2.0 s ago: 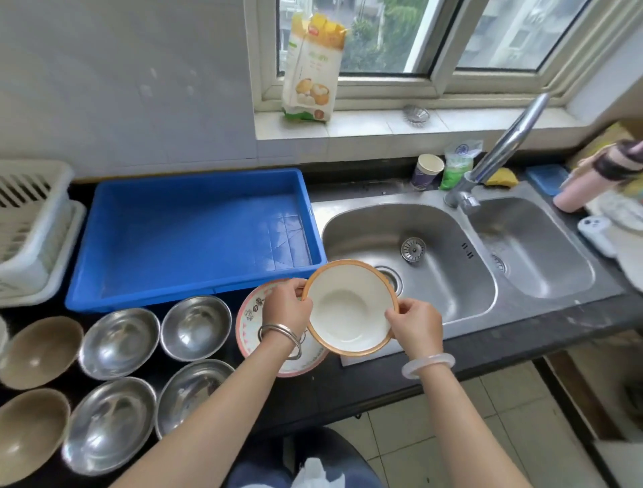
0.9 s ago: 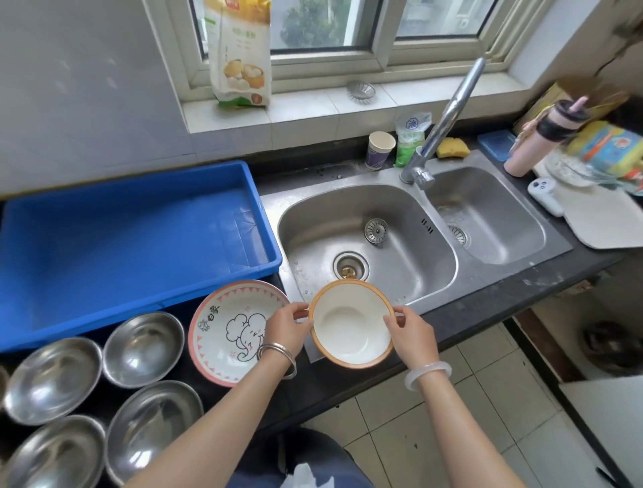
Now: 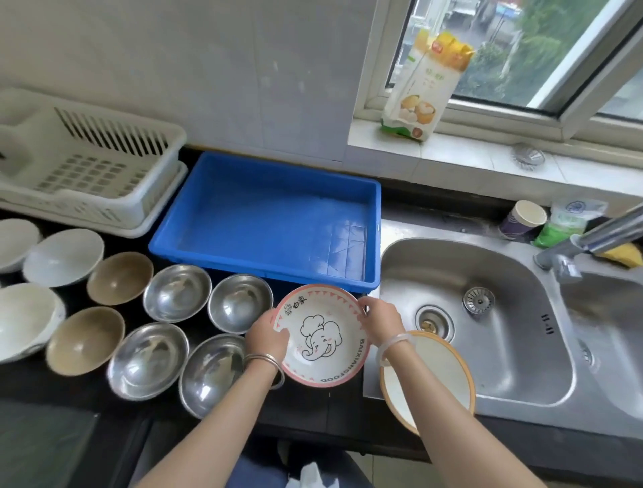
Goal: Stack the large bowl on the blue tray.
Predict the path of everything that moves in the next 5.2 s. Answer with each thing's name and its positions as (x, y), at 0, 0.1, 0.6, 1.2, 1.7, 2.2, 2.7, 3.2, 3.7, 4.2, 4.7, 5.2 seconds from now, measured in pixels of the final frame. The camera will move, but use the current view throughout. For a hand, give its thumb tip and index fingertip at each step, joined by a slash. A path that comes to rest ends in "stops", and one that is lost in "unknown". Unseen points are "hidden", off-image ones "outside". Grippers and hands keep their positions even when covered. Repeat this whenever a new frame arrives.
large white bowl with orange rim: (434, 380) (434, 380) (434, 380) (434, 380) (434, 380) (434, 380) (434, 380) (434, 380) (434, 380) (421, 376) (342, 265) (243, 180)
large pink-rimmed elephant bowl: (320, 335) (319, 332) (289, 246) (251, 222) (246, 221) (234, 199) (232, 191) (230, 214) stops
left hand: (281, 329)/(286, 316) (275, 323)/(281, 307) (237, 236)/(239, 232) (206, 210)/(216, 213) (211, 231)/(212, 220) (206, 212)/(211, 211) (206, 208)/(212, 205) (232, 225)/(234, 216) (384, 335)/(382, 321) (390, 349)/(391, 342) (304, 246)/(306, 251) (206, 183)/(206, 179)
right hand: (360, 310)/(352, 313) (360, 309)/(351, 312) (332, 239)/(323, 230) (279, 222)/(283, 217) (269, 228)/(269, 226) (255, 208)/(260, 208) (257, 204)/(262, 204) (287, 216)/(283, 214) (443, 356)/(453, 342) (463, 386)/(459, 377) (381, 272)/(377, 270) (281, 180)/(280, 180)

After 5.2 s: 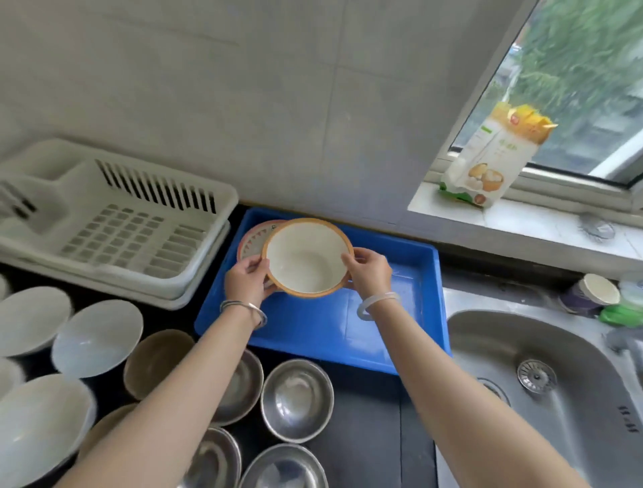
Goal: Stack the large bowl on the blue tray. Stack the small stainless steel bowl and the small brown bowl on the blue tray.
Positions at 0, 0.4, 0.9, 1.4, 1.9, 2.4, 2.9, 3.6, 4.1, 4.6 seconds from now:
large white bowl with orange rim: (307, 258) (286, 246) (281, 248) stops
small stainless steel bowl: (297, 400) (297, 400) (297, 400) (297, 400) (297, 400) (303, 404) (336, 399) (330, 432) (328, 424) (356, 312)
small stainless steel bowl: (283, 470) (283, 470) (283, 470) (283, 470) (283, 470) outside (314, 449) (307, 450) (325, 465) (355, 347)
left hand: (266, 260)/(265, 254) (250, 250)/(248, 243) (245, 253)/(246, 244) (249, 259)/(241, 251) (267, 410)/(265, 403) (267, 452)/(280, 444) (284, 417)/(289, 408) (292, 419)/(292, 402) (296, 415)/(298, 401) (324, 300)/(325, 298)
right hand: (346, 256)/(343, 254) (322, 246)/(313, 246) (313, 248)/(311, 249) (321, 246)/(320, 245) (342, 365)/(337, 370) (335, 404)/(326, 404) (369, 399)/(360, 401) (362, 425)/(363, 425) (358, 419)/(356, 409) (384, 310)/(382, 307)

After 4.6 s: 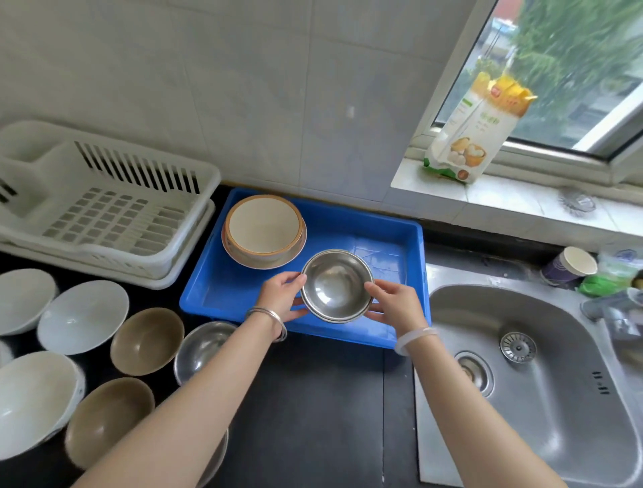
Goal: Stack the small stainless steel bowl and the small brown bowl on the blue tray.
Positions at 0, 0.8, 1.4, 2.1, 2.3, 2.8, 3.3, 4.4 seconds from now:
small stainless steel bowl: (337, 286) (337, 258) (334, 237) (332, 247) stops
small stainless steel bowl: (337, 320) (337, 290) (333, 265) stops
small stainless steel bowl: (203, 350) (203, 350) (203, 350) (203, 350) (203, 350) (210, 361) (217, 365) (239, 399)
small stainless steel bowl: (216, 458) (216, 458) (216, 458) (216, 458) (216, 458) (183, 453) (190, 447) (243, 443)
left hand: (304, 275)/(307, 273) (314, 262)/(319, 265) (314, 245)/(312, 246) (309, 263)/(304, 262) (286, 295)/(283, 286) (176, 457)/(157, 438) (166, 473)/(160, 455) (204, 408)/(208, 395)
right hand: (365, 283)/(363, 281) (359, 261)/(359, 263) (354, 242)/(353, 245) (365, 251)/(359, 253) (337, 278)/(328, 282) (235, 361)/(247, 344) (249, 361)/(239, 360) (266, 391)/(263, 384)

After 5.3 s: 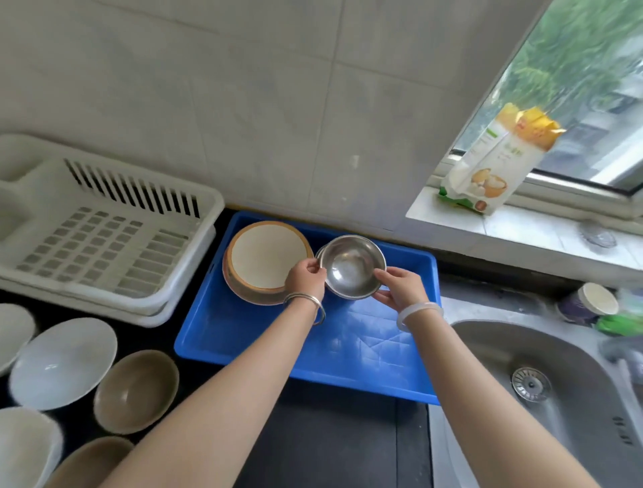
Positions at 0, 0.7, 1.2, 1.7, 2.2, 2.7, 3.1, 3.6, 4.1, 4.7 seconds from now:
small brown bowl: (137, 391) (137, 391) (137, 391) (137, 391) (135, 394) (118, 424) outside (110, 482) (210, 372) (399, 313)
small brown bowl: (88, 464) (88, 464) (88, 464) (88, 464) (108, 478) (123, 471) outside outside (235, 393) hidden
left hand: (323, 270)/(323, 263) (330, 278)/(324, 265) (336, 282)/(320, 264) (240, 369)/(234, 350) outside outside outside outside (171, 389)/(175, 380) (374, 316)/(376, 310)
right hand: (373, 271)/(370, 270) (370, 266)/(367, 264) (372, 269)/(370, 261) (300, 341)/(289, 339) (163, 389)/(180, 364) (158, 412)/(151, 398) (141, 451)/(134, 448) (142, 463)/(151, 432) (249, 363)/(236, 360) (403, 340)/(402, 329)

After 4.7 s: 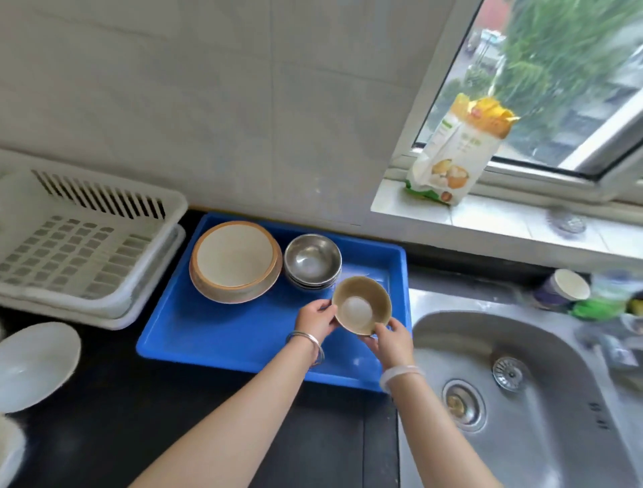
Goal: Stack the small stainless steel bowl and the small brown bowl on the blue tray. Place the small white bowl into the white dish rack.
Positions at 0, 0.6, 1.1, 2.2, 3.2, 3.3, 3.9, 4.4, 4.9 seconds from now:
small brown bowl: (362, 305) (366, 278) (365, 270) stops
white ceramic bowl with dark markings: (10, 450) (10, 450) (10, 450) (10, 450) (6, 459) (6, 474) outside outside outside
small white bowl: (36, 366) (36, 366) (36, 366) (36, 366) outside outside outside outside outside
left hand: (336, 309)/(340, 303) (351, 291)/(355, 285) (353, 286)/(357, 277) outside outside outside outside outside outside
right hand: (368, 332)/(368, 321) (377, 300)/(369, 296) (381, 287)/(372, 283) (85, 391)/(96, 379) outside outside outside outside outside

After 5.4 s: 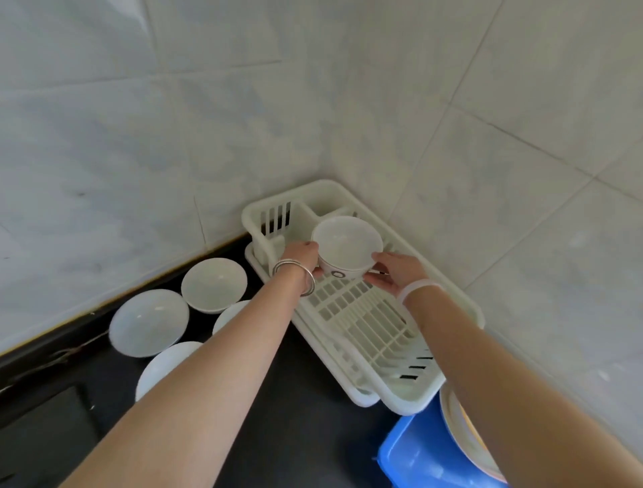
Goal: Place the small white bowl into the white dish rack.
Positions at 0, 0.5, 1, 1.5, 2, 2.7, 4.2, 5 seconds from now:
small white bowl: (165, 369) (165, 369) (165, 369) (165, 369) (165, 369) (186, 382) (195, 422) (393, 325)
small white bowl: (229, 316) (229, 316) (229, 316) (229, 316) (229, 316) (249, 328) (193, 381) (399, 290)
left hand: (315, 249)/(319, 247) (318, 254)/(321, 249) (319, 253)/(322, 251) (306, 250)/(315, 256) (177, 391)/(163, 363) (150, 418)/(142, 391) (157, 410)/(155, 385) (369, 299)/(373, 284)
right hand: (369, 256)/(369, 255) (365, 259)/(366, 257) (371, 250)/(364, 259) (374, 249)/(367, 250) (271, 345)/(284, 334) (272, 351)/(261, 342) (205, 360)/(206, 367) (429, 262)/(421, 294)

